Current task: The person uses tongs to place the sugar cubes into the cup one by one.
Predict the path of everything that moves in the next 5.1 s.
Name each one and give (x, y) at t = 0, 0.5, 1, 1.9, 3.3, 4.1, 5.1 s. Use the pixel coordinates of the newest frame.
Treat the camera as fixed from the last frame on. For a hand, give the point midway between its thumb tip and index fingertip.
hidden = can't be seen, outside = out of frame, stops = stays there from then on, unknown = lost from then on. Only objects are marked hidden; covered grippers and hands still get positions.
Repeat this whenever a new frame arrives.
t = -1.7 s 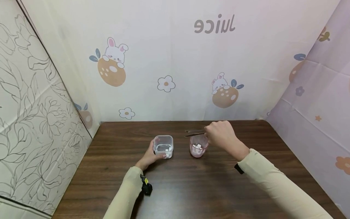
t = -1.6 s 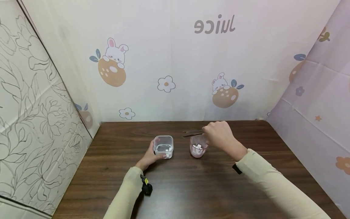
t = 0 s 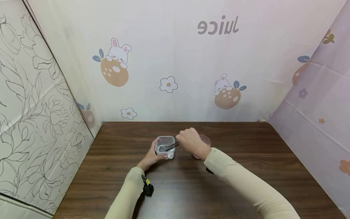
metal tongs: (172, 146) (171, 147) (170, 149) (170, 148) (185, 137) (205, 135) (208, 142)
white sugar cube: hidden hidden hidden (167, 150) (175, 139) (195, 135) (201, 143)
right hand: (188, 143) (185, 141) (183, 142) (185, 143) (206, 137) (224, 137) (226, 145)

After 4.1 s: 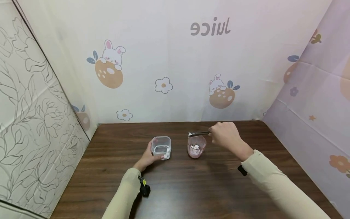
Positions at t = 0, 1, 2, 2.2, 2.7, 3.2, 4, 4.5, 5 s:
metal tongs: (200, 134) (203, 141) (201, 143) (201, 142) (203, 138) (203, 137) (189, 136) (176, 140) (171, 144)
white sugar cube: (190, 134) (196, 142) (194, 144) (194, 144) (194, 144) (194, 144) (194, 144) hidden hidden
right hand: (218, 135) (221, 143) (219, 143) (220, 143) (224, 140) (223, 140) (211, 137) (196, 138) (188, 139)

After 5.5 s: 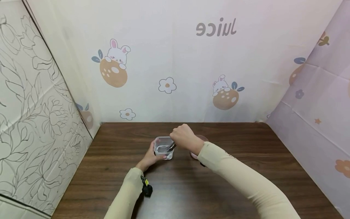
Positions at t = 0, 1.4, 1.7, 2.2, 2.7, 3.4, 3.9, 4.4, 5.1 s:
metal tongs: (172, 147) (168, 148) (168, 148) (168, 149) (170, 149) (173, 143) (182, 137) (193, 135) (206, 137)
white sugar cube: (168, 157) hidden hidden hidden hidden (166, 146) (174, 140) (184, 138) (197, 138)
right hand: (184, 140) (179, 142) (179, 143) (179, 144) (182, 142) (190, 137) (201, 136) (214, 135) (227, 137)

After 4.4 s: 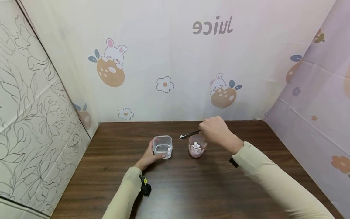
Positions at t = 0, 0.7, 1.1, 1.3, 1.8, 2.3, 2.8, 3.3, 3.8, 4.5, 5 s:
metal tongs: (191, 134) (204, 135) (207, 140) (207, 142) (205, 143) (206, 142) (205, 136) (197, 135) (180, 137) (170, 141) (169, 145)
white sugar cube: (182, 137) (195, 137) (198, 142) (198, 144) (198, 146) (198, 146) (198, 146) (198, 146) hidden hidden hidden
right hand: (211, 133) (224, 135) (226, 140) (225, 141) (223, 141) (223, 140) (224, 136) (218, 134) (201, 134) (186, 134) (181, 137)

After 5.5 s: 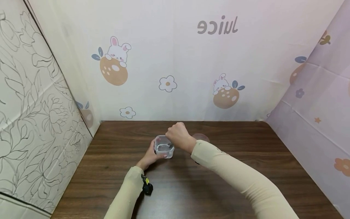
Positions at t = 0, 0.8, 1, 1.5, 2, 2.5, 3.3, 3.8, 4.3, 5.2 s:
metal tongs: (171, 146) (169, 147) (169, 147) (169, 148) (170, 143) (174, 141) (184, 135) (193, 132) (205, 135) (207, 145)
white sugar cube: hidden hidden hidden hidden (166, 145) (168, 143) (175, 136) (183, 133) (195, 135) (197, 145)
right hand: (180, 137) (177, 138) (177, 138) (178, 139) (184, 138) (195, 137) (205, 135) (215, 133) (226, 136) (225, 148)

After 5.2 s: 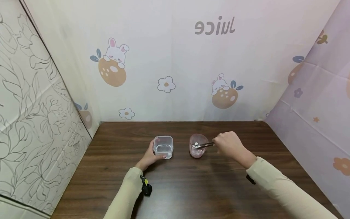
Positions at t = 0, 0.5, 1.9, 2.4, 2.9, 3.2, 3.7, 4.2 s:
metal tongs: (205, 145) (205, 145) (192, 137) (184, 137) (175, 140) (173, 141) (170, 146) (169, 148)
right hand: (224, 148) (224, 147) (213, 138) (204, 137) (195, 138) (191, 137) (182, 139) (177, 140)

